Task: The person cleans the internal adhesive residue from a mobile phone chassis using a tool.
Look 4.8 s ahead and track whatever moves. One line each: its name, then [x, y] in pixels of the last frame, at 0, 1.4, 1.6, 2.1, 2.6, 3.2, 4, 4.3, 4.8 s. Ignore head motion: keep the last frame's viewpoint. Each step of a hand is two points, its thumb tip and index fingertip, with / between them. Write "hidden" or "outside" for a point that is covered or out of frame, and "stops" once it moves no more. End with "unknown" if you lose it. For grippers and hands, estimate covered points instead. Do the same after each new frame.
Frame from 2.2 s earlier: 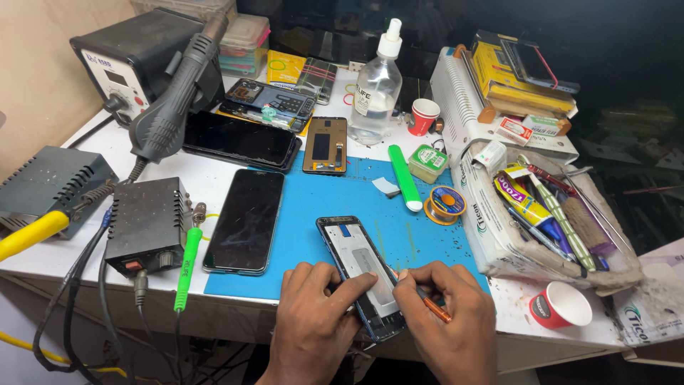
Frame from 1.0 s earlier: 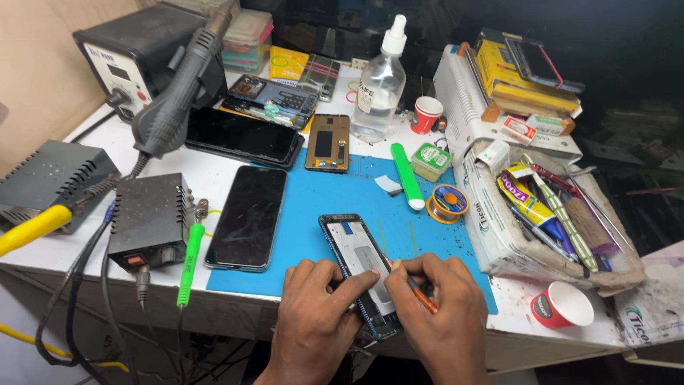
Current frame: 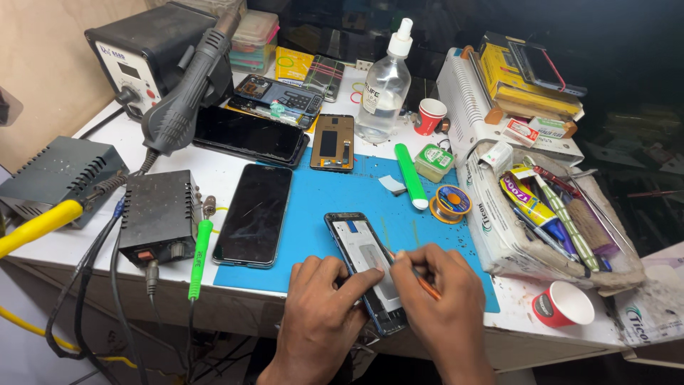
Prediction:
orange-handled precision knife: [418, 278] [425, 287] [418, 282] [426, 291] [414, 280] [415, 277] [416, 275] [427, 287] [424, 282]
right hand: [402, 261]/[411, 266] [404, 264]/[412, 274] [399, 262]/[408, 270] [402, 270]/[413, 281] [392, 268]/[399, 258] [396, 272]/[402, 256] [402, 271]/[405, 250] [405, 281]/[407, 263] [404, 276]/[406, 260]

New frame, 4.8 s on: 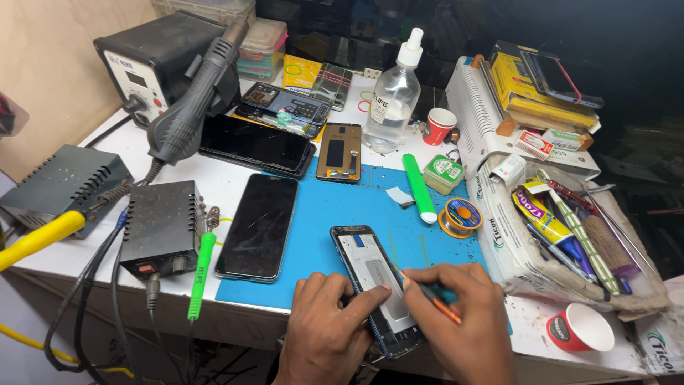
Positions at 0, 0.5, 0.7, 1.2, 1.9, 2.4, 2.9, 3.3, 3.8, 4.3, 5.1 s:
orange-handled precision knife: [433, 298] [427, 295] [437, 306] [433, 307] [433, 309] [435, 303] [429, 294] [434, 288] [427, 282] [431, 291] [423, 294]
right hand: [412, 291]/[414, 274] [406, 285]/[409, 270] [415, 292]/[416, 279] [409, 291]/[416, 279] [411, 292]/[414, 282] [414, 285]/[421, 285] [409, 279]/[418, 278] [413, 274]/[422, 277] [408, 265]/[414, 275] [411, 273]/[418, 285] [404, 270]/[410, 272]

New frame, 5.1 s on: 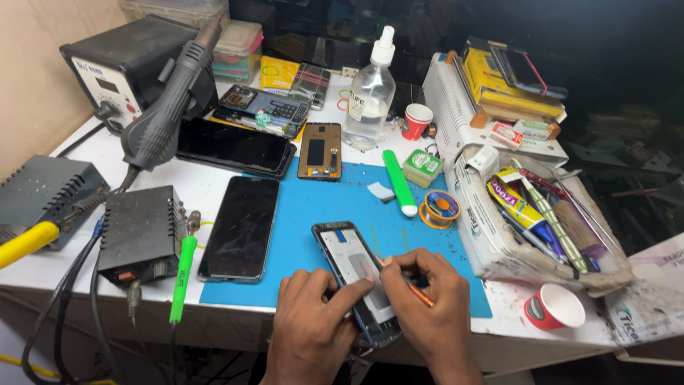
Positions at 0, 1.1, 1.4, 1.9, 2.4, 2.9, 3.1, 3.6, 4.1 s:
black phone chassis with silver inner plate: [357, 282] [366, 261] [370, 269] [372, 273] stops
orange-handled precision knife: [408, 286] [410, 266] [418, 277] [418, 281] [417, 281] [413, 273] [418, 275] [417, 268] [413, 263]
left hand: [360, 311]/[370, 281] [358, 233]/[332, 218] [354, 236]/[332, 225] [351, 238]/[334, 226] [353, 242]/[337, 228] [355, 242]/[337, 230] [356, 238]/[337, 224] [353, 238]/[336, 226] [350, 241]/[337, 229]
right hand: [389, 264]/[395, 265] [391, 257]/[394, 251] [394, 268]/[398, 262] [399, 275]/[400, 267] [399, 279]/[406, 269] [398, 275]/[403, 264] [399, 272]/[404, 263] [402, 268]/[406, 264] [400, 264]/[400, 261]

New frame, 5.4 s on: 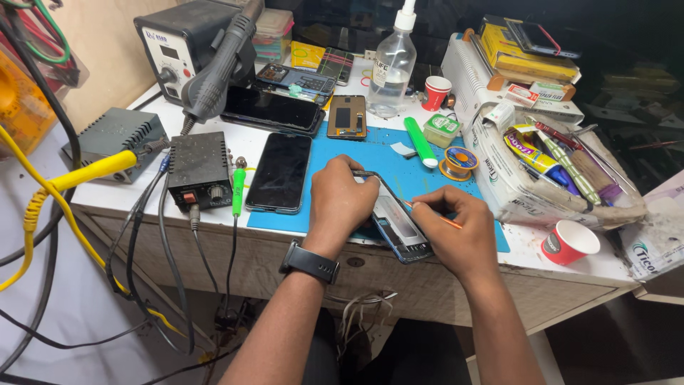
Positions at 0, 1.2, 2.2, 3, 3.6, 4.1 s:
orange-handled precision knife: [437, 215] [437, 215] [430, 205] [434, 194] hidden hidden
left hand: [372, 179]/[359, 174] [372, 179]/[358, 173] [373, 180]/[358, 176] [378, 174]/[365, 164] stops
right hand: [418, 207]/[417, 204] [420, 202]/[418, 208] [413, 199]/[416, 201] [398, 201]/[403, 188] [395, 182]/[401, 173] [437, 163]/[452, 169]

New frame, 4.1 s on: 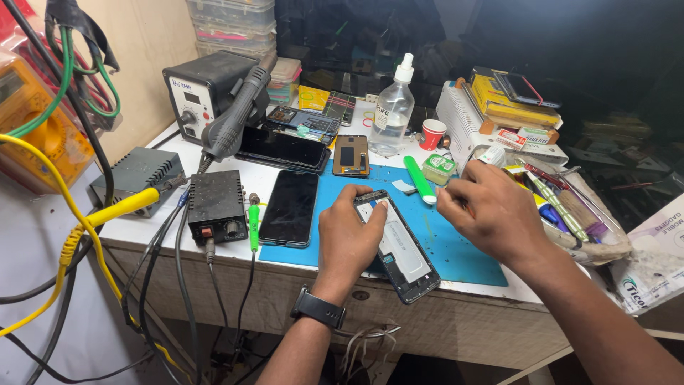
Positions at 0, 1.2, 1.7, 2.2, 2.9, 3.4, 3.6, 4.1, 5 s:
orange-handled precision knife: hidden [455, 218] [444, 237] [439, 236] [428, 238] stops
right hand: [439, 198]/[453, 203] [429, 217]/[434, 201] [425, 226]/[426, 225] [422, 228]/[424, 233] [412, 234]/[417, 230] stops

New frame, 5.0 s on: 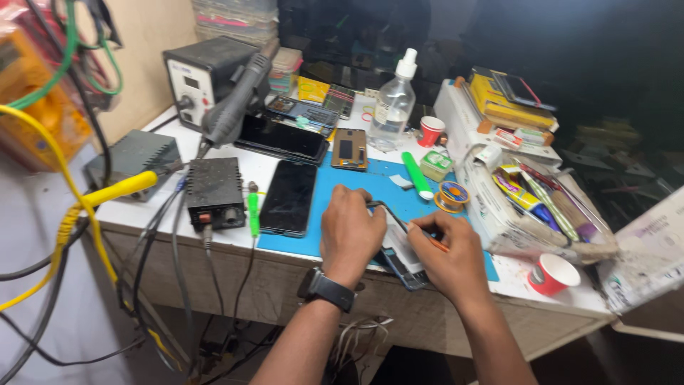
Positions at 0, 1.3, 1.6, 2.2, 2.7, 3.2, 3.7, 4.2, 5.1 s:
orange-handled precision knife: [427, 236] [419, 225] [425, 228] [427, 230] [425, 230] [420, 229] [430, 238] [433, 239] [426, 235]

